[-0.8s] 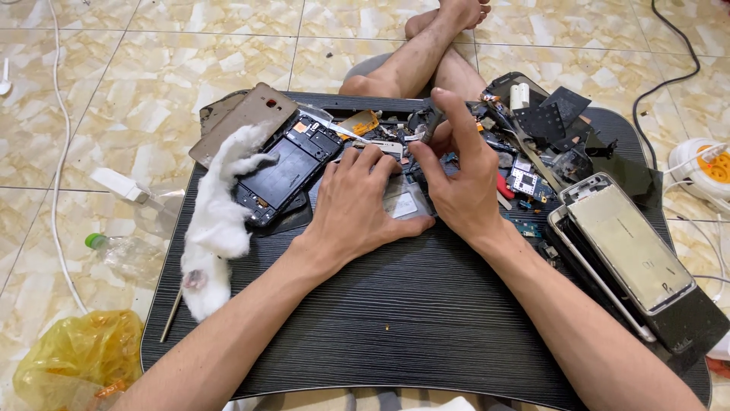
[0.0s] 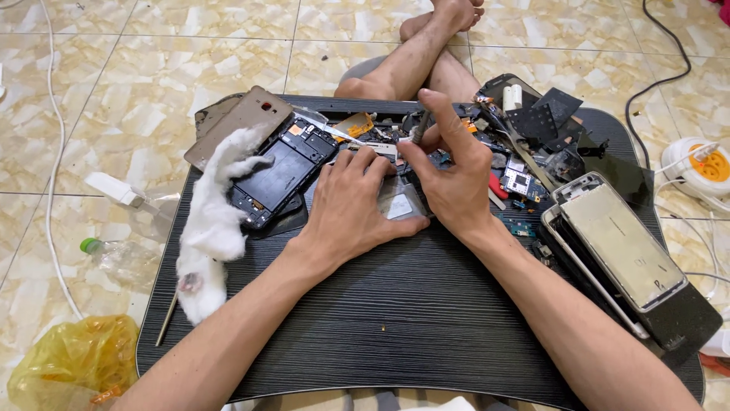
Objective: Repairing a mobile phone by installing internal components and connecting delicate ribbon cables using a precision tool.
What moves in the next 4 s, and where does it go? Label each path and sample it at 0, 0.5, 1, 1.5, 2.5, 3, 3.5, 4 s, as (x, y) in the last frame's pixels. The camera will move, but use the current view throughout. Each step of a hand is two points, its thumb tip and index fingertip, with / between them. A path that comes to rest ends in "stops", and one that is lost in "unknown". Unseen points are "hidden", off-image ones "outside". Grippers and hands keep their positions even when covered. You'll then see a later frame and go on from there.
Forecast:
right hand: (405, 141)/(425, 93) (404, 140)/(427, 89) (415, 141)/(432, 82) (413, 144)/(432, 83) (414, 142)/(435, 82) (401, 139)/(422, 91) (402, 139)/(421, 91) (409, 138)/(443, 79)

